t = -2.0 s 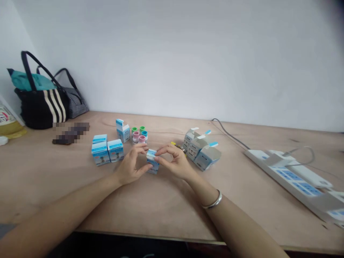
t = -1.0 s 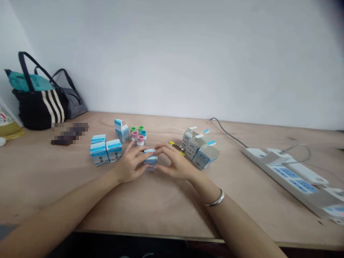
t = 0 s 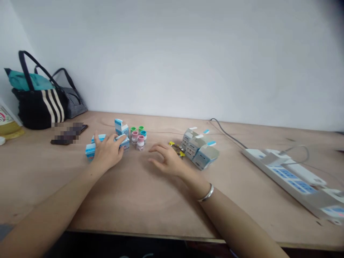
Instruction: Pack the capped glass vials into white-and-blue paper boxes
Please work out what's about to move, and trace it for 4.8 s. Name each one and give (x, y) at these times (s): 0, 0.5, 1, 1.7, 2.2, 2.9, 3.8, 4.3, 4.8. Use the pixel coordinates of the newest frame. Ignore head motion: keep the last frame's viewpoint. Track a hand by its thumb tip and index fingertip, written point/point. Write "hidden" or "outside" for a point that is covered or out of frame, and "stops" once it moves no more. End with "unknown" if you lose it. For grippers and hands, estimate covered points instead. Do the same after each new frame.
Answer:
white-and-blue paper box: (122, 129) (120, 128) (153, 136) (140, 149) (150, 155) (151, 160) stops
blue-capped glass vial: (144, 135) (144, 135) (144, 135) (144, 135) (144, 135) (144, 135) (162, 127) (153, 149) (150, 155)
left hand: (122, 145)/(126, 137) (123, 145)/(126, 137) (124, 146)/(129, 131) (145, 158)/(141, 142) (146, 159)/(143, 138) (147, 164)/(147, 154) (148, 165)/(148, 155) (147, 165)/(146, 156) (146, 164)/(150, 151)
right hand: (150, 158)/(148, 152) (113, 123)/(115, 126) (161, 130)/(154, 124) (148, 157)/(136, 148) (157, 145)/(156, 140) (157, 150)/(159, 151) (166, 127)/(166, 126) (155, 152)/(157, 149) (172, 143)/(169, 143)

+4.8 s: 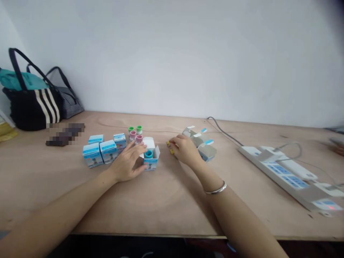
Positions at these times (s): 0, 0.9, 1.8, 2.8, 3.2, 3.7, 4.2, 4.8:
white-and-blue paper box: (150, 159) (151, 160) (151, 160) (151, 160) (150, 159) (150, 160) (149, 160) (130, 151)
metal ring with yellow tab: (171, 145) (169, 140) (150, 145) hidden hidden hidden hidden hidden
left hand: (145, 164)/(149, 151) (145, 164)/(149, 154) (146, 164)/(149, 154) (146, 164)/(150, 153) (145, 160)/(142, 150) (146, 161)/(144, 152) (145, 162)/(147, 153) (132, 154)/(134, 144)
right hand: (170, 142)/(168, 143) (167, 140)/(168, 142) (155, 150)/(156, 151) (157, 152)/(153, 144) (157, 150)/(155, 141) (153, 154)/(151, 152) (151, 159)/(151, 159) (154, 155)/(157, 157)

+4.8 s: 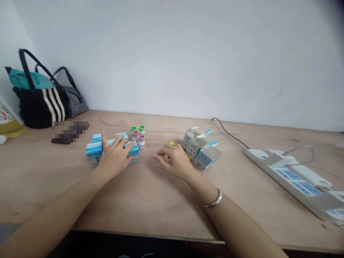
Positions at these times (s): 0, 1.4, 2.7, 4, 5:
white-and-blue paper box: (132, 150) (127, 144) stops
white-and-blue paper box: (194, 146) (143, 153) (153, 158) stops
pink-capped glass vial: (141, 142) (141, 142) (144, 139) (154, 155) (154, 155)
metal ring with yellow tab: hidden hidden hidden (173, 144) (159, 154)
left hand: (134, 153)/(136, 143) (146, 162)/(150, 146) (148, 165)/(150, 155) (149, 164)/(155, 155) (149, 165)/(153, 154)
right hand: (155, 156)/(159, 157) (153, 156)/(145, 153) (148, 139)/(143, 137) (175, 145)/(174, 145) (157, 150)/(162, 157)

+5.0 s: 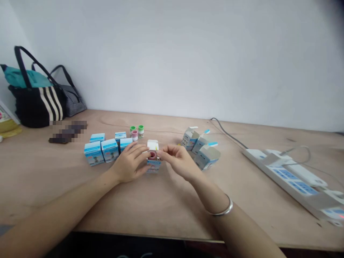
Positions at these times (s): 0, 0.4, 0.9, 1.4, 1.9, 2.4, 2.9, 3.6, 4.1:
white-and-blue paper box: (154, 161) (154, 161) (153, 162) (154, 160) (153, 160) (153, 162) (155, 155) (174, 134) (174, 134)
white-and-blue paper box: (190, 138) (190, 138) (190, 138) (190, 138) (190, 138) (190, 138) (190, 138) (191, 134) (174, 131)
left hand: (147, 165)/(152, 154) (148, 165)/(153, 154) (148, 165)/(152, 154) (148, 164)/(147, 148) (148, 164)/(152, 157) (148, 163)/(150, 155) (147, 163)/(151, 153) (146, 165)/(149, 161) (145, 163)/(149, 157)
right hand: (156, 150)/(161, 158) (157, 145)/(160, 144) (158, 163)/(154, 150) (166, 144)/(162, 142) (157, 154)/(157, 145) (157, 158)/(156, 156) (156, 158)/(158, 152) (183, 134)/(183, 128) (170, 135)/(170, 137)

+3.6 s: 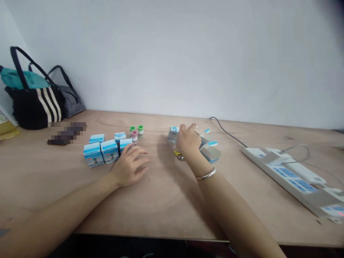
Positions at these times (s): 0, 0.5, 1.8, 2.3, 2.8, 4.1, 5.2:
white-and-blue paper box: (190, 134) (174, 132) (147, 156) (147, 157) (148, 157) (150, 160) (151, 159)
pink-capped glass vial: (134, 137) (134, 137) (134, 137) (135, 135) (150, 129) (150, 155) (150, 155)
metal ring with yellow tab: hidden hidden hidden hidden (177, 155) (176, 151) (155, 155)
left hand: (146, 166)/(149, 162) (146, 163)/(149, 158) (146, 161)/(143, 156) (145, 161)/(143, 155) (146, 161)/(143, 155) (148, 163)/(149, 154) (148, 163)/(146, 150)
right hand: (183, 134)/(183, 128) (170, 135)/(170, 137) (156, 154)/(149, 141) (144, 132)/(136, 131) (155, 127)/(155, 126) (176, 152)/(178, 153) (162, 141)/(163, 146)

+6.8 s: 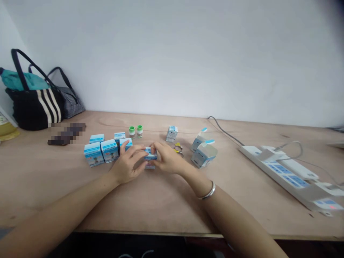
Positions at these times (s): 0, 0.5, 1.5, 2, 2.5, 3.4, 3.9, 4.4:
white-and-blue paper box: (150, 158) (164, 133) (163, 131) (163, 131) (163, 131) (163, 131) hidden hidden
white-and-blue paper box: (198, 143) (198, 143) (170, 134) (149, 153) (157, 158) (152, 155) (150, 158) (150, 158)
green-capped glass vial: (140, 131) (140, 131) (140, 131) (140, 131) (140, 131) (140, 131) (140, 131) (148, 126)
left hand: (145, 161)/(148, 155) (144, 160)/(146, 155) (144, 160)/(148, 146) (146, 163)/(146, 144) (144, 165)/(150, 149) (147, 162)/(152, 152) (147, 164)/(147, 158) (147, 165)/(147, 157)
right hand: (151, 159)/(152, 153) (165, 131)/(163, 123) (157, 138)/(159, 135) (161, 137)/(151, 129) (168, 169)/(155, 147) (155, 143)/(158, 150) (152, 126)/(148, 127) (152, 124)/(152, 124)

